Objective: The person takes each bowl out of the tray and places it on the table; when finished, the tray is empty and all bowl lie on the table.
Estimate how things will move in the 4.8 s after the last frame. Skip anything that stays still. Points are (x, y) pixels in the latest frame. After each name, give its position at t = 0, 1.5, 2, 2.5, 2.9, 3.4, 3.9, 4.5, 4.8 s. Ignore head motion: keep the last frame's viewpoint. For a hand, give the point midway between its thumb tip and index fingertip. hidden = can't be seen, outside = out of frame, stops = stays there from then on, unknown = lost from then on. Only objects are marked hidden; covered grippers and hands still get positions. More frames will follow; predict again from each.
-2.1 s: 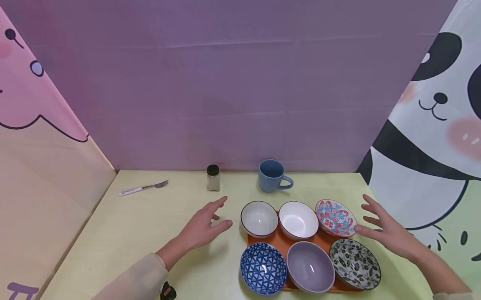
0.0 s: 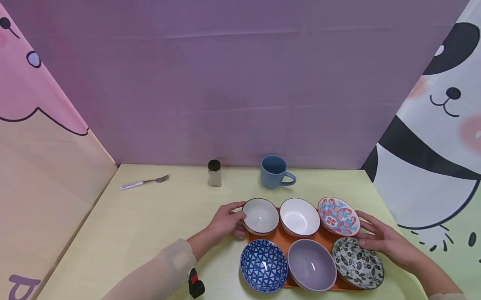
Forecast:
off-white bowl with brown rim: (260, 217) (220, 212) (218, 213) stops
white bowl with dark rim: (300, 217) (285, 218) (276, 218) stops
red and blue floral bowl: (339, 217) (324, 217) (317, 220) stops
left hand: (255, 206) (216, 206) (214, 208) (225, 198) (257, 204) (269, 208) stops
right hand: (361, 223) (352, 220) (348, 222) (345, 219) (346, 216) (348, 213) (348, 219) stops

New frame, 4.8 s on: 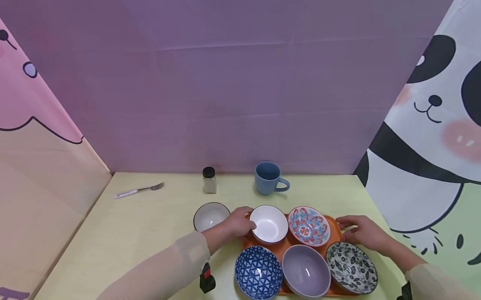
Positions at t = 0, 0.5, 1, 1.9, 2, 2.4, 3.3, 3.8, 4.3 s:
white bowl with dark rim: (268, 224) (269, 225) (269, 227) (249, 212) (244, 210) (220, 198) (169, 209) (168, 214) (172, 222)
left hand: (264, 216) (263, 214) (264, 214) (241, 200) (237, 198) (214, 190) (166, 205) (166, 212) (170, 218)

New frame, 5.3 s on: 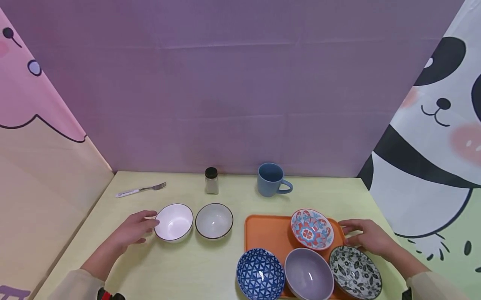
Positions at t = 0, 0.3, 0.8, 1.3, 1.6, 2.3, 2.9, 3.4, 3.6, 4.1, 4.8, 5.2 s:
red and blue floral bowl: (312, 229) (312, 229) (312, 229) (312, 229) (312, 229) (312, 229) (311, 229) (312, 229) (313, 229) (310, 230) (302, 223) (294, 217)
left hand: (170, 215) (176, 199) (219, 188) (265, 199) (283, 207) (298, 217) (304, 223) (304, 222) (305, 220) (302, 219) (293, 212) (285, 206)

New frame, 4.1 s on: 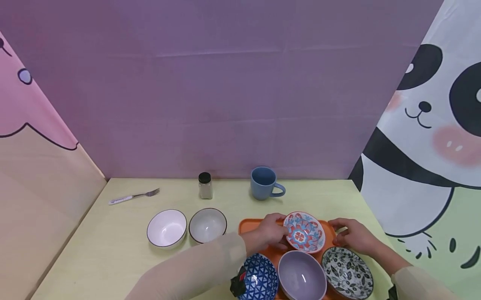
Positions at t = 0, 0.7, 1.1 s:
red and blue floral bowl: (304, 232) (295, 226) (287, 220)
left hand: (295, 222) (286, 215) (278, 209)

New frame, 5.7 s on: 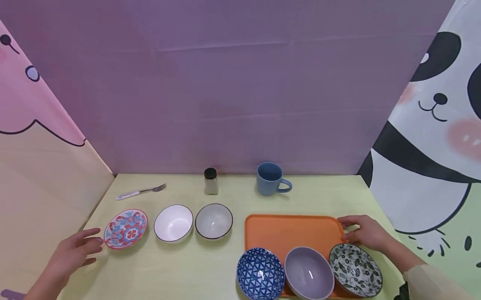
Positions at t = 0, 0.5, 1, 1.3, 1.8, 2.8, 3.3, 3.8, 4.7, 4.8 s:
blue triangle-patterned bowl: (261, 274) (261, 274) (261, 274) (261, 274) (261, 274) (261, 275) (261, 275) (260, 274) (246, 270) (242, 270)
left hand: (115, 231) (139, 226) (193, 235) (218, 242) (241, 251) (257, 259) (256, 258) (255, 256) (241, 250) (238, 250)

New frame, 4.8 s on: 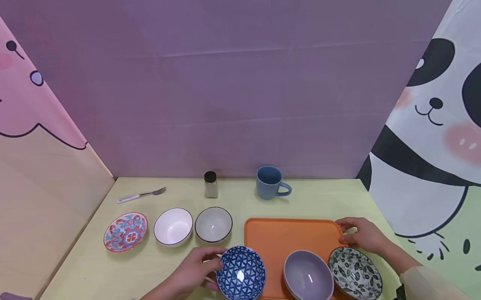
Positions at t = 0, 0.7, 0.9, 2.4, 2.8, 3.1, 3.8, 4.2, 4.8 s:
blue triangle-patterned bowl: (241, 273) (218, 273) (217, 273) (212, 269) (214, 273) stops
left hand: (237, 253) (216, 255) (213, 256) (209, 259) (205, 252) (207, 242) (255, 238) (277, 251) (296, 260)

